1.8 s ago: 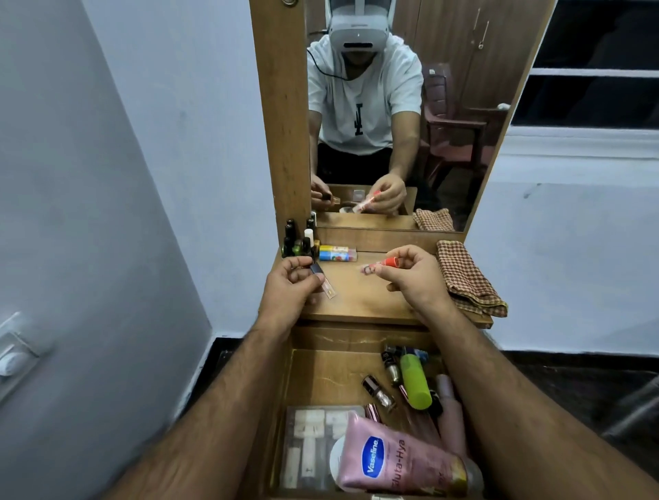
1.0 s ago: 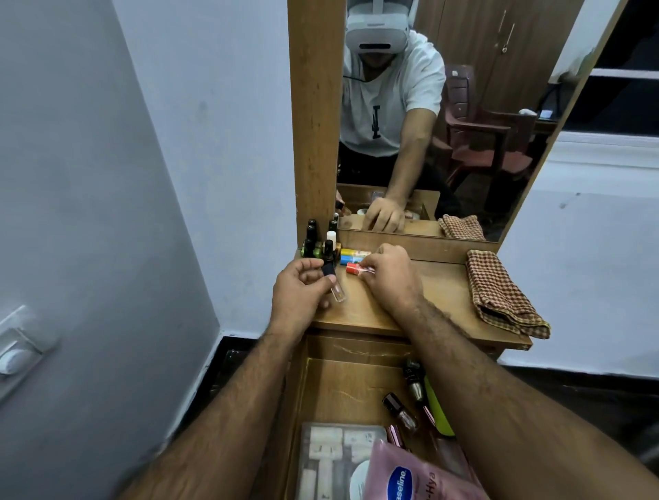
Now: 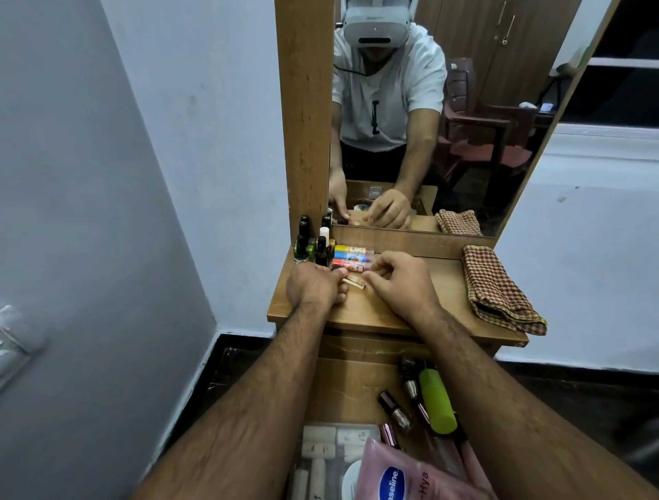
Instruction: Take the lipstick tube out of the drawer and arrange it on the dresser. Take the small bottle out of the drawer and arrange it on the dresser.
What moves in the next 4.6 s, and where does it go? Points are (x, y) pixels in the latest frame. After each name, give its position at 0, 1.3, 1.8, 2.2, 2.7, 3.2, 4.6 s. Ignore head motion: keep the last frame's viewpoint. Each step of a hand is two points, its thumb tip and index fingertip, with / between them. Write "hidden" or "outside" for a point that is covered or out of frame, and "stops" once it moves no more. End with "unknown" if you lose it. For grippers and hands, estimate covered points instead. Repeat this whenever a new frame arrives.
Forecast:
small brown bottle with silver cap: (394, 409) (394, 409) (394, 409) (398, 415) (369, 378) (367, 367) (387, 246)
small dark bottle with gold cap: (410, 382) (410, 382) (410, 382) (410, 382) (407, 374) (393, 379) (409, 251)
left hand: (344, 265)/(336, 270) (345, 276)/(339, 264) (385, 382)/(395, 373) (376, 419)/(402, 403) (363, 384)/(369, 365) (370, 383)/(368, 359) (390, 253)/(381, 245)
right hand: (364, 273)/(370, 269) (373, 271)/(376, 268) (431, 348)/(432, 350) (440, 369)/(432, 361) (411, 375)/(408, 369) (402, 385)/(402, 378) (408, 258)/(414, 238)

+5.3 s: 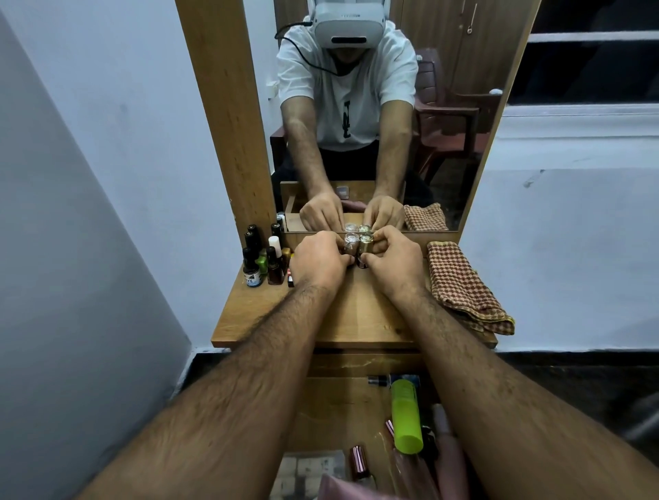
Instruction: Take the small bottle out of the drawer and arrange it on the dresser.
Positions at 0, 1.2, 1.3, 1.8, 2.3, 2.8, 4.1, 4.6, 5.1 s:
small blue spray bottle: (396, 380) (396, 380) (396, 380) (396, 380) (396, 380) (396, 380) (390, 381) (377, 392) (367, 411)
lime green bottle: (406, 416) (406, 416) (406, 416) (406, 416) (406, 416) (399, 416) (330, 431) stops
left hand: (352, 254)/(342, 241) (350, 249)/(342, 237) (349, 249)/(341, 235) (366, 268)/(360, 259) (362, 407)/(373, 409) (357, 427)/(377, 423) (382, 403)/(381, 367) (358, 390)/(345, 391) (377, 385)/(345, 392)
right hand: (365, 256)/(370, 239) (365, 259)/(371, 240) (367, 258)/(373, 238) (390, 248)/(391, 240) (432, 385)/(415, 382) (418, 428)/(420, 418) (403, 393)/(408, 389) (393, 396)/(401, 401) (385, 420)/(375, 429)

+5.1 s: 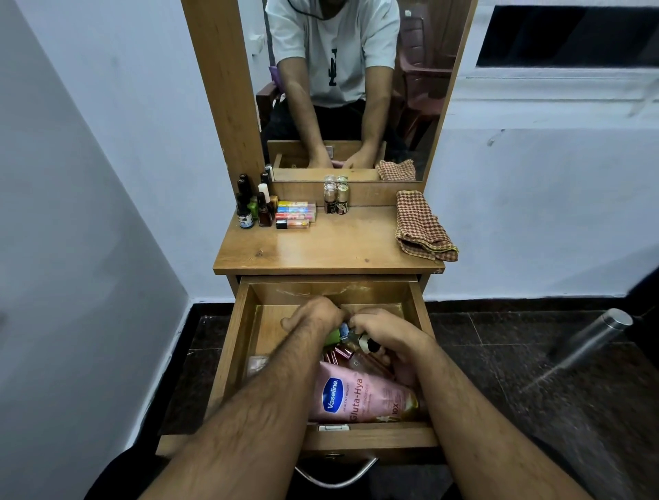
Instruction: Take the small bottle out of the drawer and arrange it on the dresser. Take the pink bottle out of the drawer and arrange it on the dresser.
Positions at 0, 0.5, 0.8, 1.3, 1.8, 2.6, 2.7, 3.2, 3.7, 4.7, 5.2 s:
small blue spray bottle: (343, 330) (334, 303) (334, 270) (321, 203) (330, 201) stops
small black bottle with wide silver cap: (369, 343) (365, 314) (369, 280) (349, 207) stops
pink Vaseline lotion tube: (361, 397) (361, 397) (361, 397) (361, 397) (361, 397) (361, 397) (361, 397) (361, 397) (361, 397) (368, 336) (350, 304)
left hand: (351, 307)/(325, 316) (344, 300)/(334, 303) (340, 268)/(333, 264) (324, 199)/(317, 195) (330, 198)/(323, 195) (331, 198)/(320, 190) (331, 200)/(320, 191) (327, 204)/(320, 194) (330, 298)/(326, 292) (305, 317)/(307, 327) (344, 353)/(317, 300)
right hand: (355, 327)/(347, 335) (360, 309)/(356, 302) (366, 287)/(366, 269) (342, 213)/(349, 203) (342, 210)/(350, 200) (339, 213)/(348, 203) (339, 212)/(347, 204) (351, 214)/(359, 200) (354, 281)/(357, 281) (370, 311)/(377, 318) (366, 294)/(370, 302)

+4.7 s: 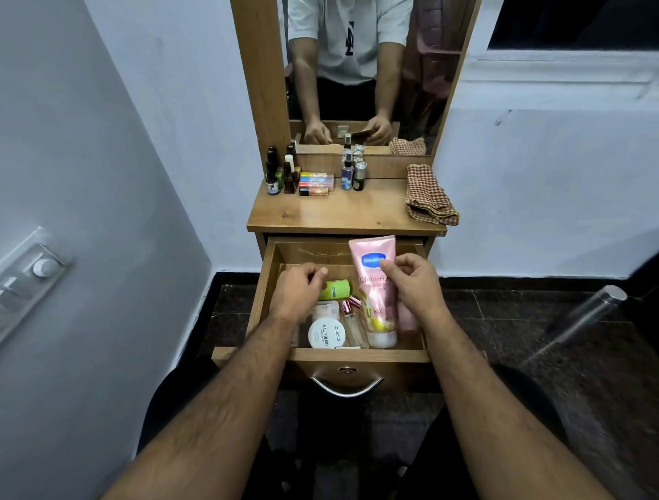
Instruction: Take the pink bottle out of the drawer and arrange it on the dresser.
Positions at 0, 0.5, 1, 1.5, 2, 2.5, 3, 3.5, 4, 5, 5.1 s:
pink Vaseline lotion tube: (377, 287) (363, 259) (321, 249) (325, 257) (332, 281) stops
slim clear perfume bottle with pink cap: (352, 325) (352, 325) (352, 325) (352, 325) (358, 330) (358, 287) (357, 239) (377, 163) (377, 169) stops
pink glass perfume bottle with pink cap: (372, 312) (372, 312) (372, 312) (370, 310) (382, 291) (396, 269) (397, 237) (400, 163) stops
left hand: (324, 267)/(325, 277) (357, 294)/(335, 254) (318, 274)/(301, 252) (319, 267)/(304, 246) (361, 316)/(343, 302) (363, 306)/(353, 297) (370, 232)/(355, 226) (385, 155)/(377, 149) (381, 160)/(378, 152) (376, 163)/(372, 153) (377, 162)/(373, 154)
right hand: (380, 263)/(386, 269) (376, 250)/(380, 257) (363, 278)/(363, 280) (367, 315)/(374, 306) (376, 288)/(387, 294) (387, 266)/(397, 268) (390, 238)/(404, 231) (395, 163)/(408, 151) (392, 167)/(404, 154) stops

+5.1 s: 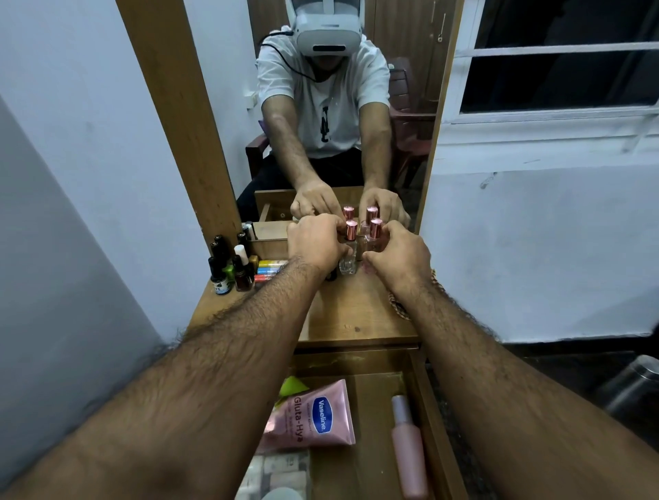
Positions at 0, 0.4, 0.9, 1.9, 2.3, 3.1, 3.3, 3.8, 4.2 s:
pink Vaseline lotion tube: (302, 419) (302, 419) (302, 419) (300, 422) (300, 439) (300, 454) stops
pink glass perfume bottle with pink cap: (374, 246) (373, 246) (372, 247) (371, 277) stops
lime green bottle: (291, 387) (291, 387) (291, 387) (297, 390) (299, 392) (324, 394) (321, 382) (329, 360) (336, 274)
pink bottle with white cap: (408, 448) (408, 448) (408, 448) (398, 477) (369, 402) (381, 391) (385, 393) (382, 380) (384, 265)
left hand: (350, 245)/(344, 235) (346, 243)/(339, 229) (351, 240)/(339, 224) (291, 382)/(288, 385) (283, 388)/(292, 374) (318, 413)/(314, 380) (316, 405)/(319, 374) (334, 373)/(321, 347) (346, 281)/(335, 263)
right hand: (363, 252)/(378, 232) (363, 253)/(378, 233) (362, 250)/(380, 233) (397, 441)/(394, 397) (362, 401)/(375, 372) (376, 395)/(386, 370) (379, 391)/(391, 367) (379, 380)/(387, 357) (384, 265)/(388, 254)

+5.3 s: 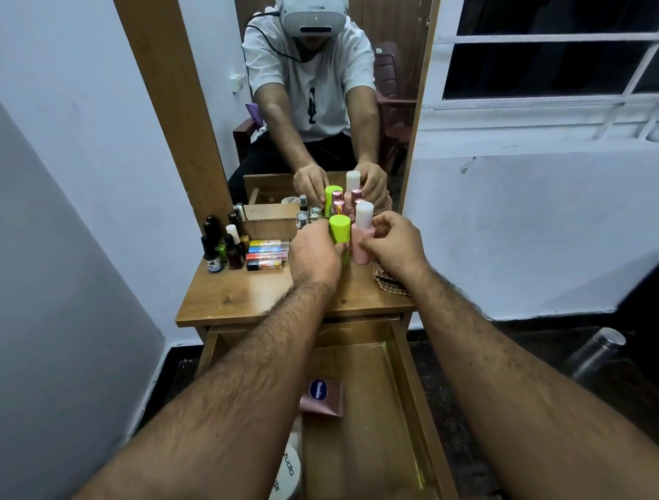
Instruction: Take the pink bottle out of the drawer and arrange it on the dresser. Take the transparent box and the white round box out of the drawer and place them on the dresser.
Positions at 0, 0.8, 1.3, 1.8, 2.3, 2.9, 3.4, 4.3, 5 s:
white round box: (286, 474) (286, 474) (286, 474) (274, 469) (301, 456) (333, 447) stops
transparent plastic box: outside outside outside outside outside outside outside outside (171, 322)
left hand: (344, 239)/(332, 229) (340, 246)/(327, 231) (320, 309)/(317, 297) (240, 401)/(248, 395) (235, 417)/(241, 410) (260, 432)/(261, 413) (259, 420)/(262, 399) (217, 362)/(216, 359) (196, 295)/(193, 303)
right hand: (360, 235)/(367, 227) (364, 235)/(372, 226) (352, 282)/(355, 279) (262, 450)/(298, 441) (290, 459)/(319, 434) (314, 424)/(332, 414) (294, 448)/(309, 440) (294, 370)/(302, 364) (247, 287)/(262, 280)

